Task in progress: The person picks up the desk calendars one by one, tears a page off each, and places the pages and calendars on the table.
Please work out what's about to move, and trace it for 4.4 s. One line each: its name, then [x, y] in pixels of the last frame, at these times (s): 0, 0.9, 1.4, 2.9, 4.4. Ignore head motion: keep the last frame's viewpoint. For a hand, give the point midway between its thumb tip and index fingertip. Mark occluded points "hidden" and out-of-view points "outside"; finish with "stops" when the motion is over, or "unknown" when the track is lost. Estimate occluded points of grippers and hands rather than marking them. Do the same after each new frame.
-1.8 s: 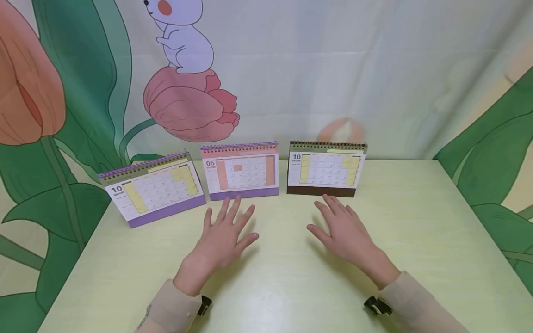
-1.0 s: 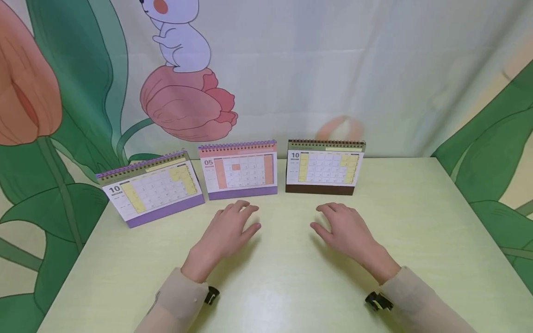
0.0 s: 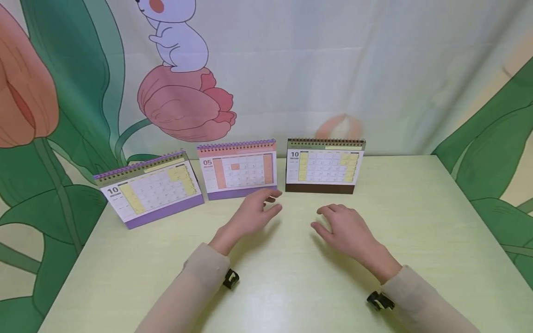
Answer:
left hand: [274, 195] [282, 182] [285, 181] [287, 182] [290, 183]
right hand: [305, 214] [304, 216] [305, 216] [307, 217] [308, 201]

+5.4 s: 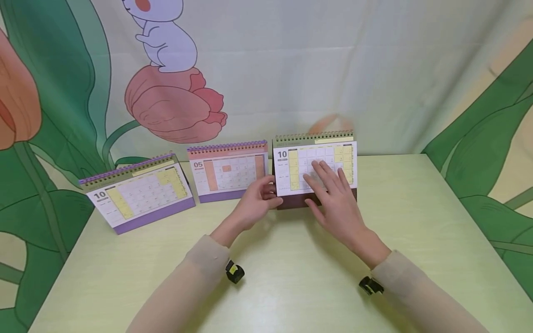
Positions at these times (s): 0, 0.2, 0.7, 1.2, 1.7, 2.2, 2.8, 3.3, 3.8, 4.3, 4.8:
desk calendar with brown base: [316, 170] [317, 173] [318, 174] [317, 174] [318, 174] [318, 175] [320, 173] [324, 174] [328, 174] [326, 172] [322, 171]
October calendar page: [316, 166] [317, 168] [318, 169] [317, 170] [318, 169] [318, 172] [321, 168] [325, 168] [330, 168] [327, 167] [323, 167]
right hand: [296, 186] [294, 185] [294, 186] [292, 187] [293, 186] [292, 189] [294, 185] [298, 182] [305, 176] unknown

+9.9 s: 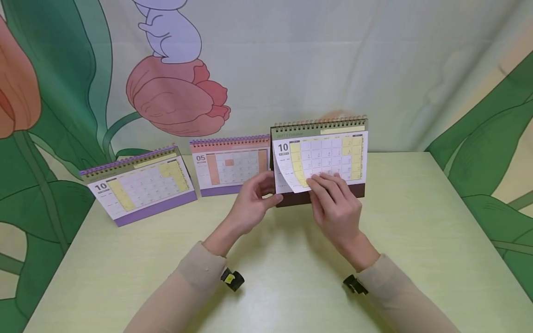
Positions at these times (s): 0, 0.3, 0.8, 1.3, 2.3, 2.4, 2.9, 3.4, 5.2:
desk calendar with brown base: [320, 161] [320, 163] [317, 165] [316, 170] [306, 175] [305, 179] [303, 182] [300, 185] [296, 185]
October calendar page: [321, 156] [322, 157] [320, 158] [324, 160] [338, 156] [341, 156] [351, 155] [351, 162] [400, 149]
left hand: [277, 184] [278, 185] [275, 186] [272, 189] [261, 192] [261, 193] [257, 195] [255, 195] [247, 196]
right hand: [299, 181] [301, 183] [305, 182] [321, 176] [340, 159] [344, 156] [350, 147] [352, 159] [397, 149]

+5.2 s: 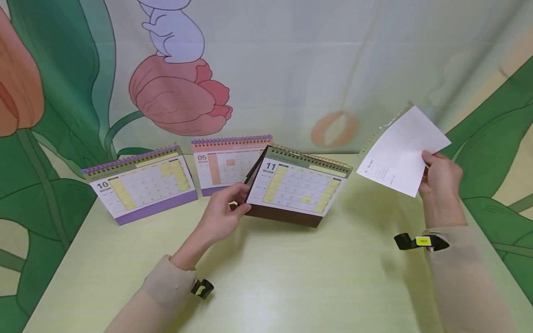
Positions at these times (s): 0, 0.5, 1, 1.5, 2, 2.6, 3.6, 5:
desk calendar with brown base: [297, 186] [296, 188] [273, 183] [272, 180] [276, 178] [283, 177] [290, 175] [303, 170]
October calendar page: [402, 151] [404, 152] [410, 157] [415, 162] [415, 163] [418, 164] [395, 168] [412, 191]
left hand: [248, 196] [249, 198] [231, 198] [232, 197] [236, 195] [242, 194] [250, 191] [261, 187]

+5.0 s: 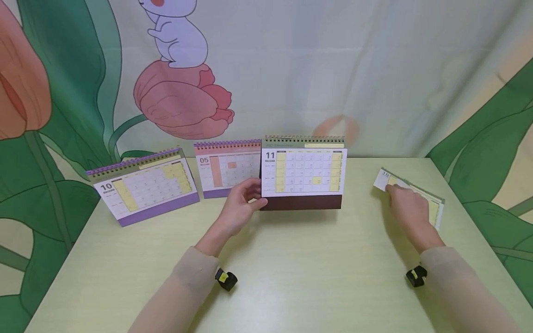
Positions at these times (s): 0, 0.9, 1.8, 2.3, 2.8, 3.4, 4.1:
desk calendar with brown base: [303, 173] [313, 175] [324, 174] stops
left hand: [262, 189] [271, 188] [279, 186] [282, 184] [281, 181] [282, 184] [274, 187]
right hand: [370, 191] [348, 204] [333, 217] [326, 219] [323, 221] [321, 221] [318, 222]

